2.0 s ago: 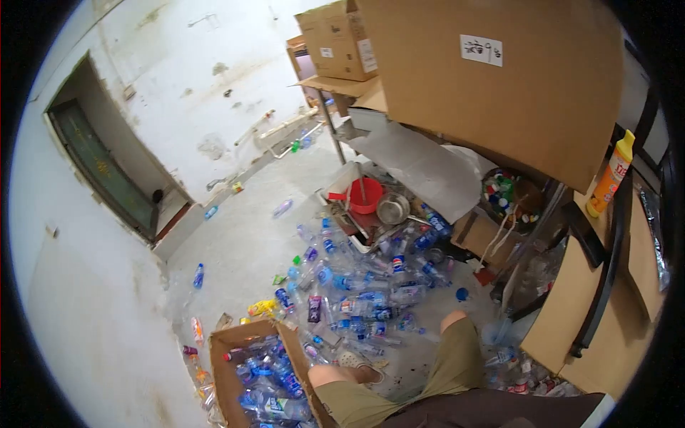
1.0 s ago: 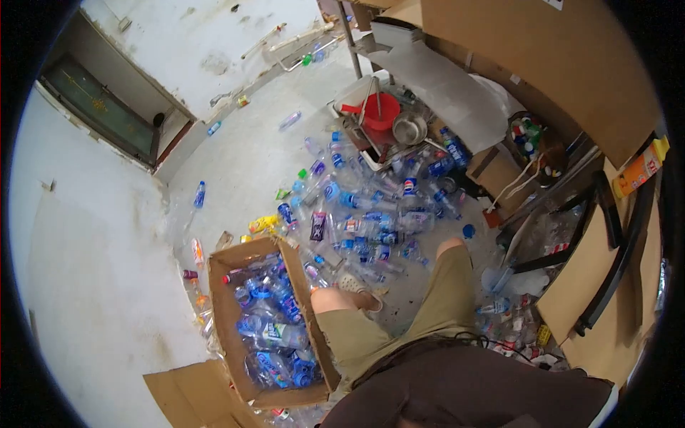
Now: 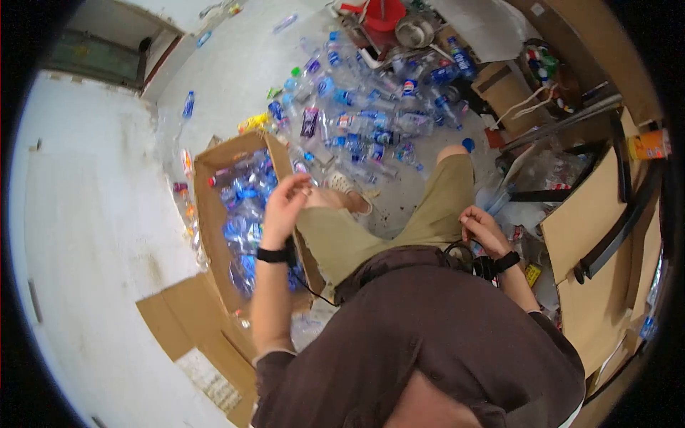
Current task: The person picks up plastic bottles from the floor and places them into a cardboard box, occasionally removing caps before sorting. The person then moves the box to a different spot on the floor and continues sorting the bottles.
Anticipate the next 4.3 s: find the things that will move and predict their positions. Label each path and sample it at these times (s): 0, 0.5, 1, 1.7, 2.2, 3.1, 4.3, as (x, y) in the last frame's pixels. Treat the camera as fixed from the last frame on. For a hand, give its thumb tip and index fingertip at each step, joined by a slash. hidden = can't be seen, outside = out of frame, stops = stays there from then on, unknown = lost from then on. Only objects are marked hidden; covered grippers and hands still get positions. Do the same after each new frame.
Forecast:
left hand: (307, 192)/(308, 178) (296, 283)/(295, 272) (350, 239)/(351, 226) (365, 216)/(367, 202) (354, 225)/(355, 211) (405, 212)/(411, 199) (371, 258)/(371, 253)
right hand: (463, 220)/(462, 223) (469, 224)/(466, 225) (442, 220)/(442, 220) (442, 205)/(440, 206) (435, 206)/(434, 206) (475, 232)/(472, 231) (456, 266)/(448, 248)

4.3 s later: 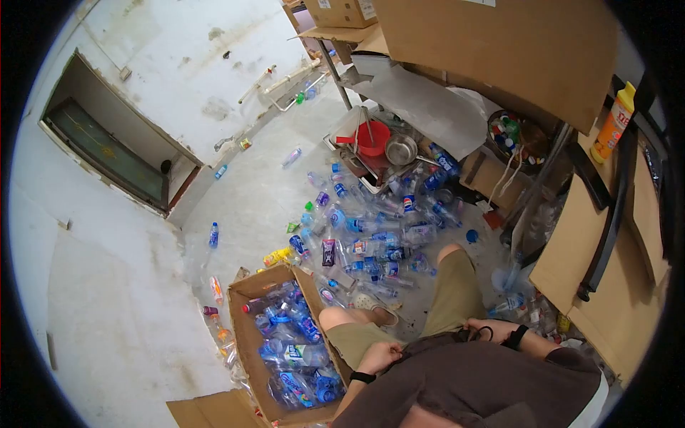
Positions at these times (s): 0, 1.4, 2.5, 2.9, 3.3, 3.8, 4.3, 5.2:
left hand: (400, 356)/(399, 352) (400, 357)/(399, 352) (399, 356)/(399, 352) (400, 356)/(399, 352) (398, 355)/(397, 351) (388, 341)/(390, 334) (374, 332)/(376, 327) (331, 198)/(331, 196)
right hand: (476, 342)/(466, 330) (472, 347)/(462, 331) (472, 348)/(461, 329) (475, 342)/(462, 325) (474, 335)/(465, 321) (487, 293)/(482, 288) (460, 258)/(457, 254) (394, 216)/(393, 217)

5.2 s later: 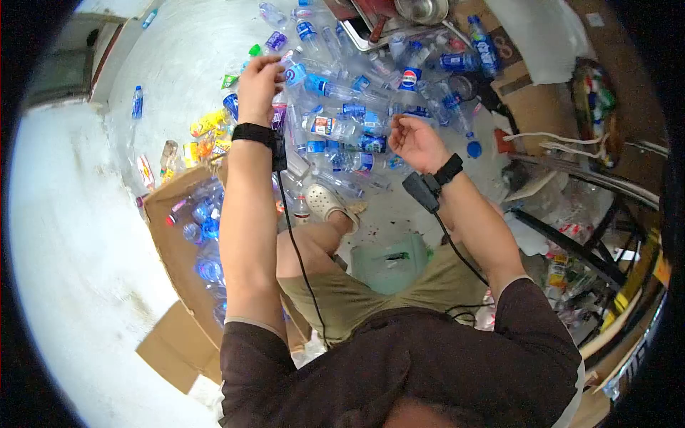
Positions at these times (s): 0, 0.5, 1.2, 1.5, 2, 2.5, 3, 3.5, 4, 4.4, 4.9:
white-capped clear bottle with blue and orange label: (332, 127) (327, 126) (405, 114) (398, 118) (383, 178) (347, 283) (208, 248) (208, 210) stops
clear bottle with blue and white label: (338, 157) (336, 158) (334, 159) (323, 149) (217, 217) (199, 193) stops
left hand: (282, 67)/(285, 60) (349, 124)/(329, 138) (347, 154)/(322, 153) (344, 164)/(326, 167) (206, 288)/(211, 279) (310, 336)/(290, 297) (197, 276)/(196, 266) (336, 244)/(343, 221) (349, 152)/(346, 138) (329, 141)/(323, 126) (336, 149)/(327, 131)
right hand: (401, 121)/(397, 121) (407, 115)/(402, 112) (403, 99)/(419, 86) (396, 98)/(411, 85) (396, 163)/(371, 158) (329, 317)/(317, 293) (368, 303)/(360, 283) (402, 231)/(396, 229) (384, 138)/(386, 142) (398, 139)/(397, 150) (373, 141)/(375, 151)

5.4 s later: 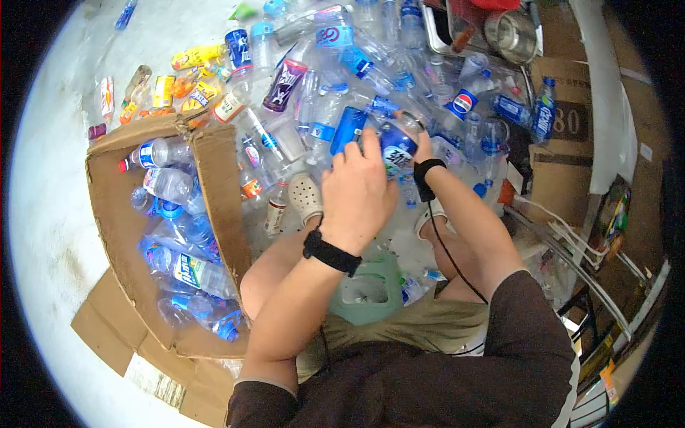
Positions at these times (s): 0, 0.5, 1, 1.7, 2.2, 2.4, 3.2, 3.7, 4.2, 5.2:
sports drink bottle with dark blue and teal label: (393, 148) (419, 138) (186, 231) (156, 215) stops
clear water bottle with light blue Ganten label: (412, 126) (422, 191) (427, 283) (277, 381) (193, 340) (217, 330) (227, 320) (223, 319) stops
small clear bottle with blue neck ring: hidden hidden hidden hidden hidden hidden (365, 192) (365, 192) (365, 192) (391, 161)
left hand: (383, 180)/(367, 137) (411, 184)/(381, 145) (171, 265)/(171, 255) (290, 403)/(275, 374) (209, 347)/(200, 340) (229, 338)/(210, 326) (228, 331)/(214, 320) (258, 361)/(248, 331) (365, 167)/(360, 144) (376, 184)/(388, 155)
right hand: (397, 125)/(400, 112) (401, 151)/(409, 129) (437, 301)/(440, 272) outside/(340, 399) (426, 378)/(422, 356) (425, 378)/(420, 357) (431, 359)/(427, 347) (451, 297)/(443, 288) (380, 215)/(383, 212) (413, 153)/(388, 149)

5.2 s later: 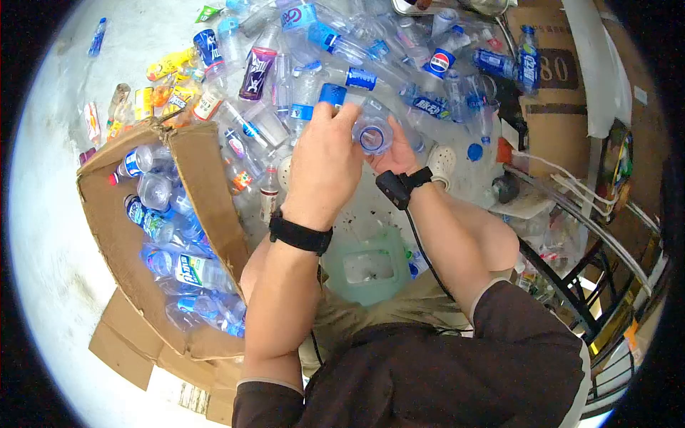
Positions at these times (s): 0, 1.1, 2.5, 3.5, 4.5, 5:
small clear bottle with blue neck ring: (372, 128) (355, 97) (129, 246) stops
small clear bottle with blue and pink label: hidden (406, 171) (316, 302) (193, 274) stops
large clear bottle with blue cap and blue-red label: (478, 105) (478, 105) (478, 105) (478, 105) (471, 109) (463, 127)
left hand: (348, 145)/(356, 113) (347, 129)/(356, 100) (313, 399)/(289, 377) (306, 325)/(304, 303) (422, 166)/(424, 140) (431, 156)/(447, 90)
right hand: (391, 114)/(365, 114) (410, 171)/(399, 185) (376, 391)/(368, 371) (407, 306)/(401, 291) (486, 135)/(477, 137) (540, 136)/(536, 132)

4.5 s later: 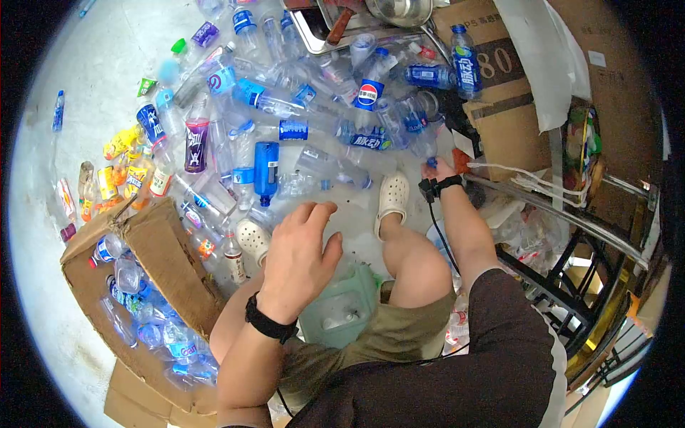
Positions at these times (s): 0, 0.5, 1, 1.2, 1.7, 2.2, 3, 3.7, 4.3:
large clear bottle with blue cap and blue-red label: (417, 128) (393, 169) (360, 145) (350, 146) (341, 123) (109, 250) (166, 280) stops
blue Mizone bottle with blue cap: (464, 64) (464, 64) (465, 61) (466, 60) (454, 104) (377, 257) outside (173, 387) (181, 409)
left hand: (335, 236)/(333, 208) (339, 226)/(331, 161) (329, 215)/(297, 160) (320, 211)/(287, 155) (308, 225)/(257, 174) (155, 354)/(121, 330) outside/(209, 422) (186, 384)/(163, 389) (332, 263)/(320, 230)
right hand: (437, 153)/(428, 157) (477, 158)/(473, 153) (468, 87)/(488, 84) (456, 85)/(478, 78) (444, 134)/(444, 129) (380, 321)/(368, 297) outside/(279, 425) (340, 408)/(328, 394) (477, 194)/(469, 195)

